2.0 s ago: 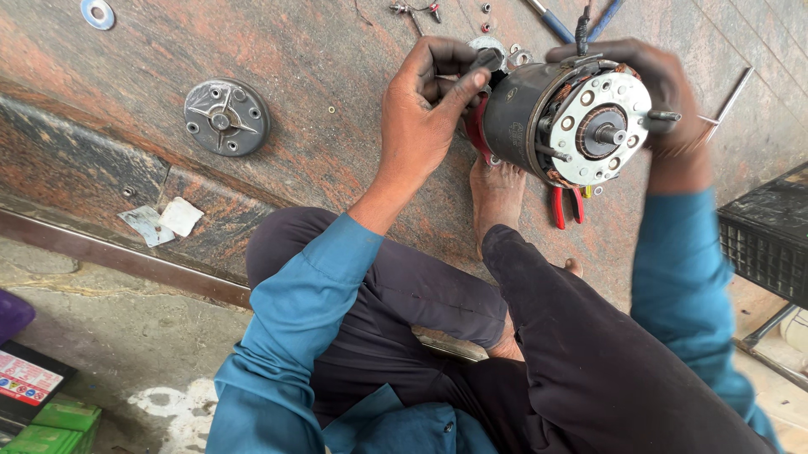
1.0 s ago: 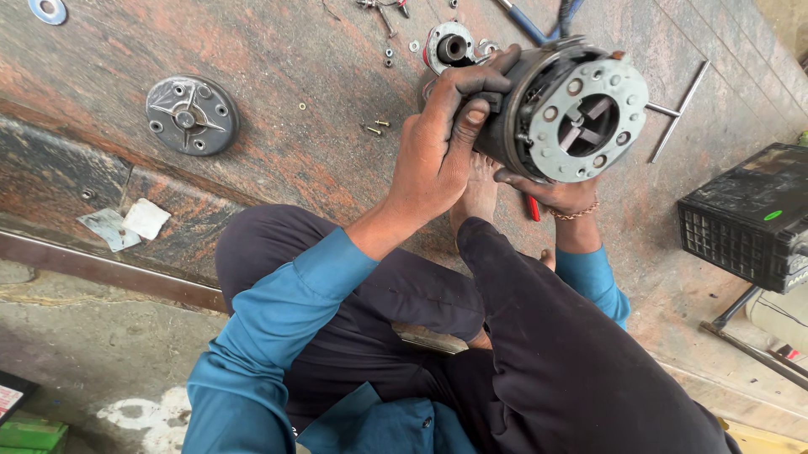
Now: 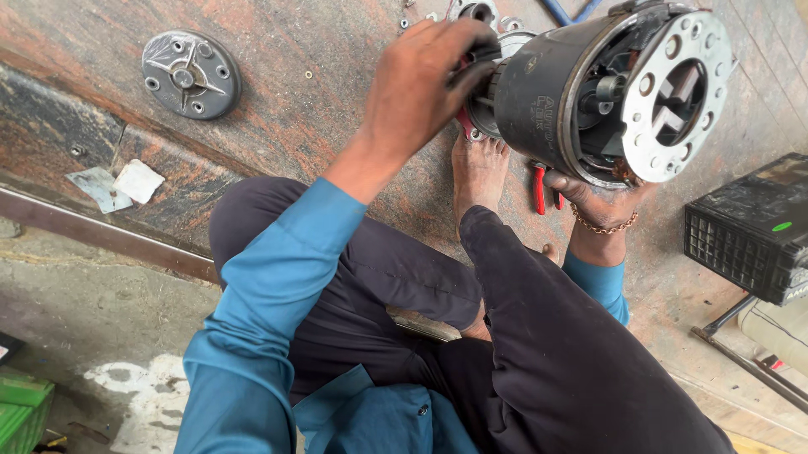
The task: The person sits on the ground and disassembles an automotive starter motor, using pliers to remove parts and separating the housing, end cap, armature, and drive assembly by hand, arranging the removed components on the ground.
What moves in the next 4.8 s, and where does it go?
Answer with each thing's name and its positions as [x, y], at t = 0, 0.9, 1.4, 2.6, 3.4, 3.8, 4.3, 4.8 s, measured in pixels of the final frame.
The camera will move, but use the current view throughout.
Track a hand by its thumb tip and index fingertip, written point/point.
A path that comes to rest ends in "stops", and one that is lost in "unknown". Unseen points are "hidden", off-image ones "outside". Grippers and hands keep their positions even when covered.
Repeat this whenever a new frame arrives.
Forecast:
black cylindrical motor housing with brush plate: [603, 98] [617, 96] [719, 198] [639, 136] [659, 149] stops
copper-wound armature with pinion shaft: [576, 96] [576, 96] [576, 96] [576, 96] [576, 96] [576, 96] [553, 85] [649, 90]
metal drive-end housing with fork and long bolts: [486, 88] [486, 88] [486, 88] [486, 88] [477, 75] [488, 63] [476, 61] [499, 74]
small black rubber plug: hidden [519, 27] [652, 67] [398, 69] [447, 120] hidden hidden hidden
left hand: [492, 66]/[488, 34] [526, 52]/[519, 17] [627, 126]/[624, 82] [417, 78]/[414, 48] [458, 124]/[460, 24] [464, 114]/[471, 35] [470, 111]/[465, 34] [533, 131]/[511, 21]
right hand: [555, 184]/[628, 113] [557, 187]/[641, 115] [679, 239]/[745, 147] [599, 149]/[671, 138] [550, 181]/[594, 148] [532, 168]/[582, 21] [521, 143]/[531, 37] [593, 157]/[640, 19]

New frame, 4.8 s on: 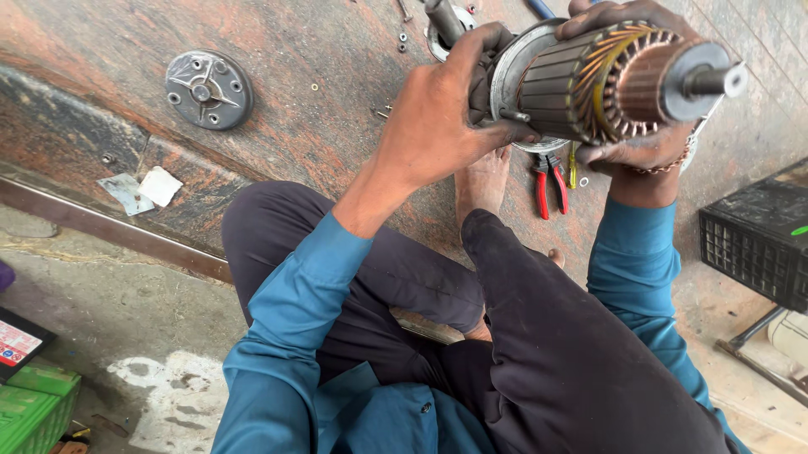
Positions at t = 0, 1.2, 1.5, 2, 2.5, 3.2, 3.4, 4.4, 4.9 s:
copper-wound armature with pinion shaft: [600, 83] [714, 219] [570, 201] [539, 186] [528, 174] [527, 185] stops
metal drive-end housing with fork and long bolts: [486, 69] [486, 69] [486, 69] [486, 69] [476, 83] [467, 87] [467, 87] [440, 80] [458, 81]
small black rubber plug: hidden hidden [437, 69] [357, 114] [346, 87] [331, 46] [371, 32] [436, 65] [444, 71]
left hand: [527, 135]/[501, 30] [464, 89]/[478, 43] [476, 66]/[465, 49] [385, 128]/[362, 95] [428, 98]/[419, 11] [337, 56]/[356, 31] [382, 55]/[380, 18] [436, 89]/[426, 50] [433, 48]/[428, 31]
right hand: [582, 157]/[623, 23] [625, 183]/[634, 137] [556, 193]/[571, 171] [496, 177]/[533, 176] [492, 175]/[535, 177] [503, 120]/[519, 106] [518, 106]/[535, 92] [441, 92]/[449, 42] [451, 97]/[462, 62]

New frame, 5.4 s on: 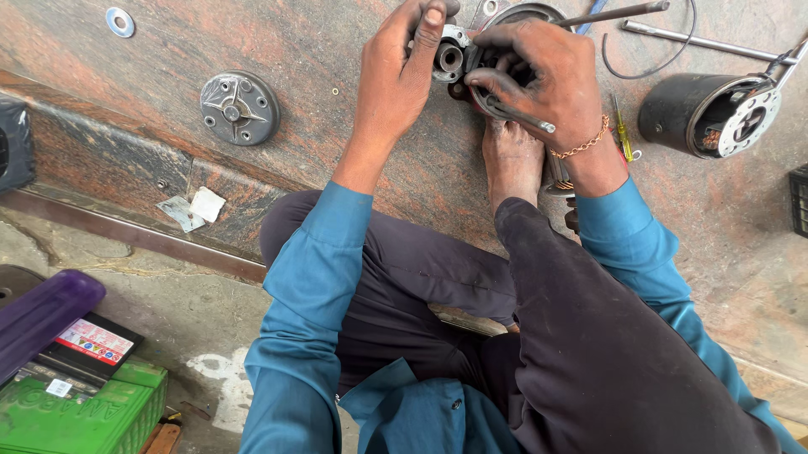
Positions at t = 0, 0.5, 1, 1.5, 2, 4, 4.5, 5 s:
left hand: [437, 19]/[447, 7] [454, 29]/[459, 20] [456, 35]/[455, 18] [449, 37]/[448, 8] [450, 37]/[450, 10] [446, 49]/[432, 35] unknown
right hand: [478, 85]/[487, 44] [486, 80]/[484, 42] [484, 73]/[491, 37] [515, 65]/[488, 54] [507, 66]/[490, 49] [505, 67]/[485, 60] [518, 70]/[507, 60] [519, 64]/[487, 53]

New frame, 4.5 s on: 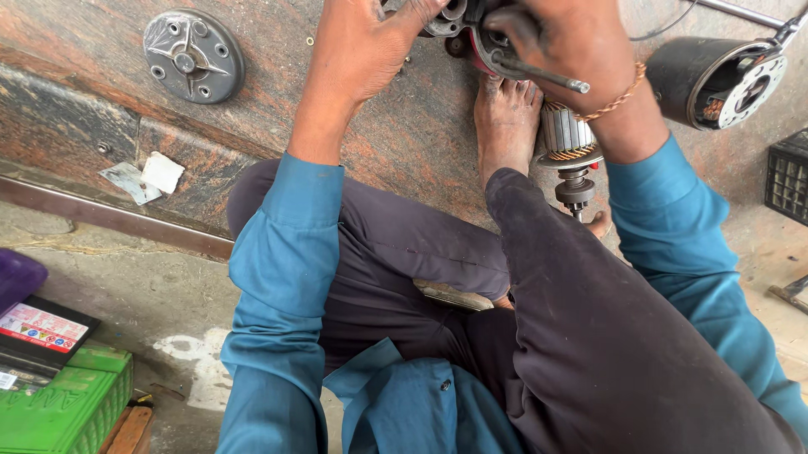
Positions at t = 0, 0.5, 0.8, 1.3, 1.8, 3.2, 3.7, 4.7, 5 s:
metal drive-end housing with fork and long bolts: [490, 30] [489, 29] [493, 40] [488, 48] [489, 50] [476, 54] [474, 54] [479, 25] [485, 26]
small black rubber plug: hidden hidden hidden hidden [523, 38] [477, 49] [475, 51] hidden hidden
right hand: [517, 25]/[505, 12] [517, 18]/[484, 3] [532, 33]/[507, 15] [507, 74]/[509, 37] [519, 62]/[513, 19] [496, 69]/[491, 60] [499, 71]/[486, 57] [514, 83]/[507, 48] [529, 153]/[548, 130]

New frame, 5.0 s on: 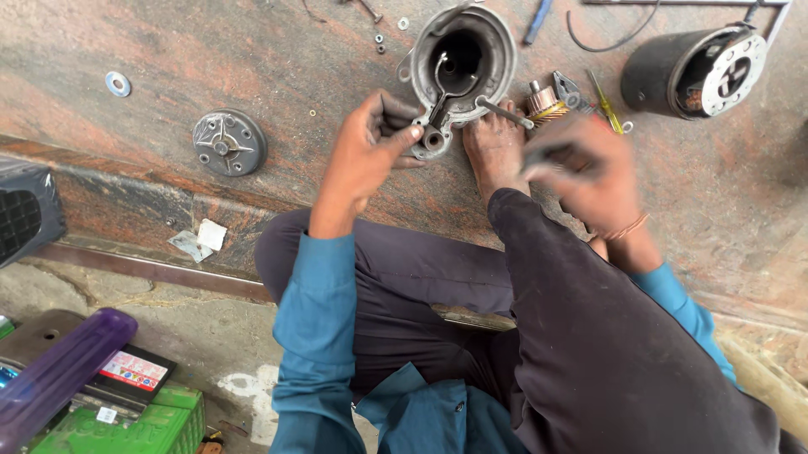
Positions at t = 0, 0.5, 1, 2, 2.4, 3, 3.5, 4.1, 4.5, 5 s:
metal drive-end housing with fork and long bolts: [460, 69] [462, 72] [469, 68] [463, 59] [445, 65] [442, 68] [429, 64] stops
left hand: [421, 131]/[415, 117] [446, 138]/[437, 130] [456, 135]/[445, 123] [446, 139]/[425, 109] [438, 119]/[423, 104] [392, 119]/[418, 134] [416, 150]/[427, 150] [429, 172]/[420, 164] [417, 148]/[427, 142] [432, 119]/[446, 132]
right hand: [520, 171]/[532, 147] [483, 132]/[476, 116] [484, 130]/[465, 107] [499, 126]/[489, 110] [531, 146]/[532, 129] [519, 151]/[518, 137] [511, 156]/[510, 140] [511, 154]/[510, 137] [505, 149]/[509, 131] [501, 136]/[501, 122]

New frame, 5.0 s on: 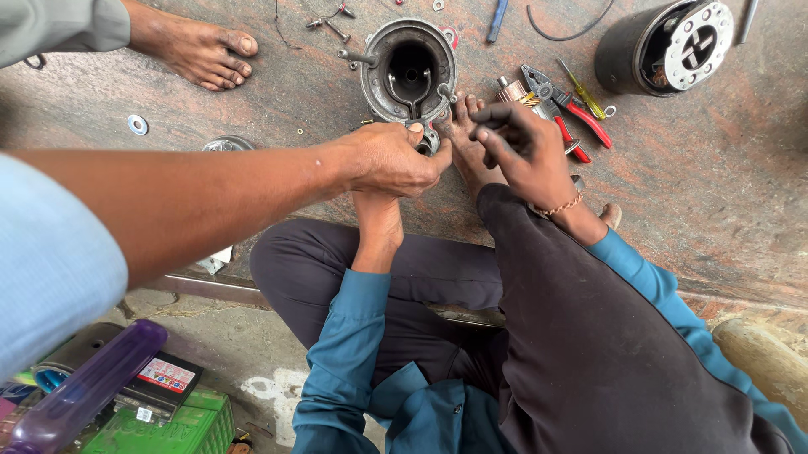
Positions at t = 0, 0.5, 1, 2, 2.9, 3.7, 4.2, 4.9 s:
copper-wound armature with pinion shaft: [525, 103] [525, 103] [525, 103] [525, 103] [525, 103] [525, 103] [524, 126] [565, 102]
metal drive-end housing with fork and long bolts: [409, 76] [412, 75] [420, 73] [427, 72] [430, 73] [421, 69] [423, 70] [416, 75]
small black rubber plug: [402, 133] [402, 133] [406, 126] [375, 132] [336, 110] stops
left hand: [416, 126]/[431, 136] [395, 129]/[381, 122] [418, 120]/[410, 123] [426, 126]/[421, 109] [411, 116]/[423, 112] [362, 119]/[375, 99] [427, 126]/[390, 102] [397, 121]/[358, 62]
right hand: [480, 134]/[480, 120] [437, 117]/[455, 100] [431, 119]/[456, 92] [462, 132]/[449, 111] [470, 128]/[452, 111] [558, 132]/[583, 100] [524, 151]/[570, 96] [584, 109]/[615, 46]

